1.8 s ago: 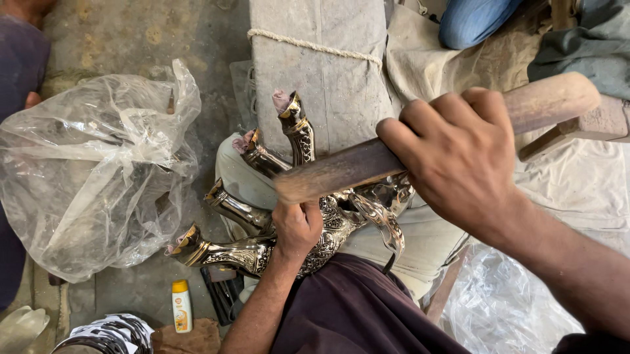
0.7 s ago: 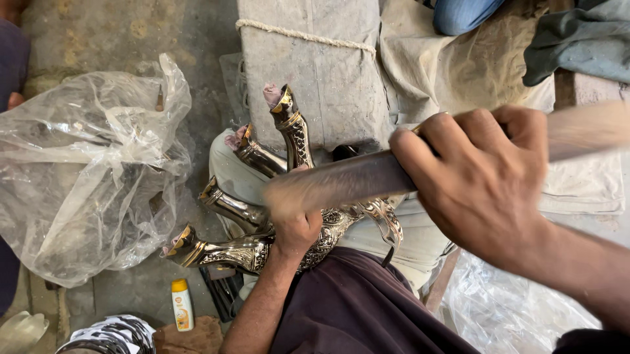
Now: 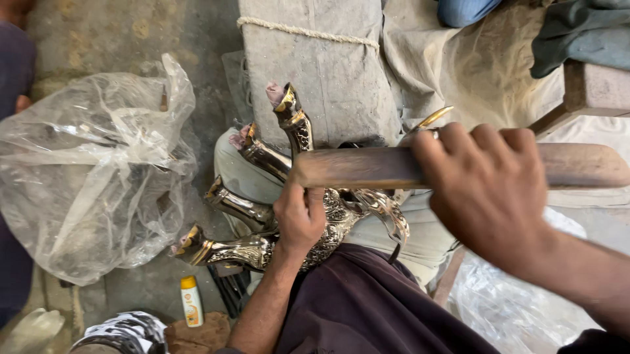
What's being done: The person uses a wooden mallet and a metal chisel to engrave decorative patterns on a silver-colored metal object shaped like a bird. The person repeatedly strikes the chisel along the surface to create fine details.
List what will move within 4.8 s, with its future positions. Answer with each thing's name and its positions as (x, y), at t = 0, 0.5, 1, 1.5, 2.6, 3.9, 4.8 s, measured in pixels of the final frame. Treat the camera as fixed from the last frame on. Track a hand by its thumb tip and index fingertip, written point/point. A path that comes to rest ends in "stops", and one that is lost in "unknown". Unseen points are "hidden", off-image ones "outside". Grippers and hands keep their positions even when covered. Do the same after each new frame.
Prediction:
wooden mallet stick: (461, 167) (483, 145) (459, 138) (458, 129) (444, 137) (448, 117) (442, 143)
small metal chisel: hidden (277, 163) (324, 147) (322, 149) (324, 148) (326, 147) (344, 158)
left hand: (312, 181)/(305, 165) (288, 163)/(275, 147) (331, 159)/(329, 136) (330, 157)/(327, 136) (331, 158)/(331, 137) (332, 162)/(332, 144) (341, 169)/(347, 150)
right hand: (439, 154)/(436, 147) (477, 195)/(499, 140) (469, 163)/(468, 101) (460, 144)/(441, 95) (443, 146)/(439, 99) (475, 151)/(466, 92) (462, 172)/(452, 125)

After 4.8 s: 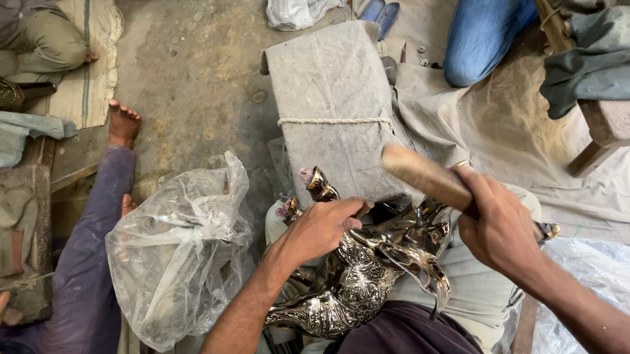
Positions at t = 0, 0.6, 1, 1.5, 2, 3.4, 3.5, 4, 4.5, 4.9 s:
wooden mallet stick: (448, 189) (451, 163) (441, 169) (428, 177) (435, 183) (391, 161) (422, 173) (398, 170) (431, 176) (396, 153)
small metal chisel: (360, 210) (341, 207) (344, 207) (345, 207) (344, 206) (318, 205) (323, 210) (322, 204) (321, 207) (317, 200)
left hand: (358, 220)/(362, 204) (348, 218)/(344, 202) (350, 218)/(346, 203) (351, 218)/(346, 205) (350, 217)/(345, 202) (335, 212)/(324, 207) (335, 211)/(323, 209) (337, 211)/(325, 208) (333, 209)/(321, 207) (331, 206)/(321, 200)
right hand: (473, 213)/(453, 172) (450, 199)/(447, 151) (453, 197)/(438, 154) (445, 201)/(442, 154) (463, 207)/(441, 173) (400, 186)/(407, 157) (406, 176)/(414, 156) (418, 175)/(421, 158) (422, 180)/(424, 165) (410, 175)/(420, 155)

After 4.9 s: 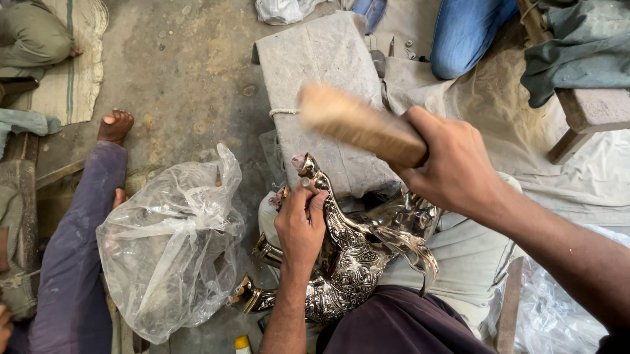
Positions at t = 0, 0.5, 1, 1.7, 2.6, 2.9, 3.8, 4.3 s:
wooden mallet stick: (386, 136) (418, 149) (408, 159) (396, 159) (397, 152) (407, 165) (441, 167) (469, 183)
small metal chisel: (309, 186) (304, 192) (313, 197) (319, 187) (322, 185) (321, 187) (310, 192) (304, 194)
left hand: (324, 191)/(313, 185) (324, 193)/(313, 190) (326, 197)/(317, 201) (331, 194)/(319, 193) (331, 196)/(320, 186) (332, 198)/(320, 186) (328, 192)/(316, 187) (320, 199)/(308, 184)
right hand: (400, 157)/(409, 136) (418, 151)/(416, 132) (403, 161)/(398, 145) (415, 167)/(401, 145) (412, 169)/(410, 141) (415, 175)/(410, 151) (409, 169)/(402, 140) (451, 182)/(450, 160)

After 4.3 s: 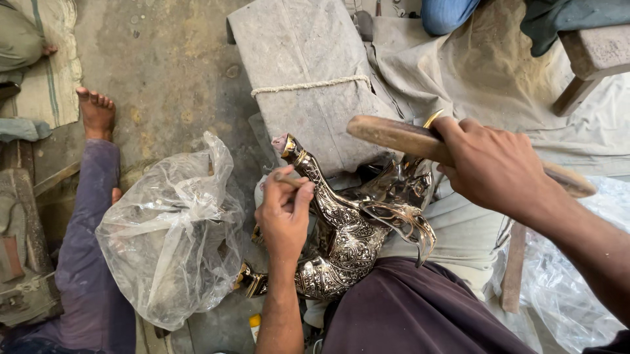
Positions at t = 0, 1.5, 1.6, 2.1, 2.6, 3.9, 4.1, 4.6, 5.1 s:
wooden mallet stick: (463, 154) (406, 140) (415, 143) (425, 151) (396, 142) (389, 106) (390, 103) (370, 88) (397, 101)
small metal chisel: (291, 182) (318, 173) (316, 173) (320, 176) (314, 167) (307, 161) (309, 159) (304, 164) (304, 156)
left hand: (308, 185)/(295, 170) (329, 181)/(320, 171) (328, 180)/(319, 170) (329, 180)/(318, 173) (325, 176)/(316, 159) (318, 165)/(309, 150) (317, 164)/(308, 153) (315, 165)/(303, 159) (312, 161)/(298, 150)
right hand: (444, 155)/(442, 131) (416, 150)/(403, 114) (416, 153)/(405, 114) (422, 159)/(404, 123) (423, 153)/(403, 116) (381, 115)/(359, 85) (381, 113)/(357, 85) (359, 104)/(327, 80) (391, 114)/(366, 89)

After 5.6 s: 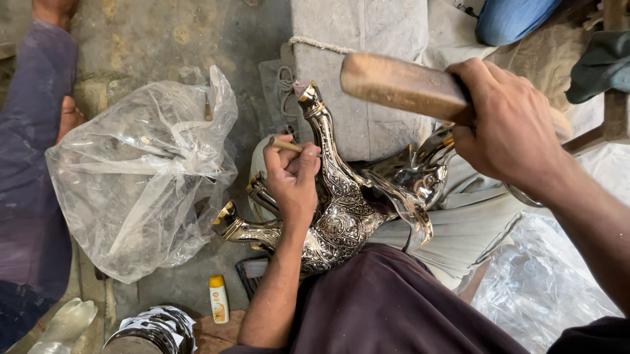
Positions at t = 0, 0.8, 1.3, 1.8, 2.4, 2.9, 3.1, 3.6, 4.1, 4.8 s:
wooden mallet stick: (453, 98) (348, 102) (423, 96) (432, 99) (377, 112) (417, 100) (415, 72) (469, 133) (460, 128) (446, 118)
small metal chisel: (291, 148) (307, 154) (312, 161) (312, 162) (314, 157) (325, 133) (322, 128) (350, 132) (320, 139) (346, 131)
left hand: (311, 148)/(294, 138) (325, 154)/(315, 149) (323, 155)/(316, 152) (325, 153)/(320, 150) (326, 152)/(322, 149) (339, 144)/(331, 129) (339, 140)/(329, 129) (353, 144)/(346, 126) (342, 141)/(332, 129) (354, 148)/(345, 127)
right hand: (466, 121)/(456, 74) (395, 117)/(370, 90) (371, 109)/(367, 95) (362, 112)/(364, 98) (369, 117)/(372, 100) (432, 122)/(443, 90) (415, 114)/(433, 56) (457, 131)/(461, 95) (464, 159)/(464, 104) (461, 136)/(446, 91)

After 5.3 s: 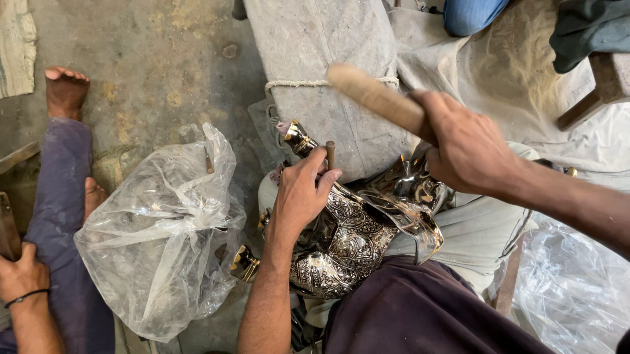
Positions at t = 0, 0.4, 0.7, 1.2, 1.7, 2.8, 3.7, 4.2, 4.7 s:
wooden mallet stick: (413, 116) (456, 140) (414, 124) (418, 126) (406, 126) (423, 89) (434, 70) (413, 86) (372, 113)
small metal chisel: (331, 157) (333, 160) (331, 156) (322, 164) (323, 165) (302, 167) (317, 180) (315, 173) (316, 171)
left hand: (340, 172)/(329, 156) (341, 172)/(330, 154) (341, 170)/(330, 152) (338, 173)/(321, 168) (336, 173)/(323, 169) (323, 163)/(307, 165) (324, 167)/(314, 170) stops
right hand: (442, 139)/(411, 106) (449, 141)/(425, 109) (451, 138)/(421, 105) (428, 134)/(411, 97) (424, 131)/(398, 102) (431, 98)/(399, 59) (376, 109)/(362, 94) (374, 110)/(361, 98) (375, 116)/(359, 99)

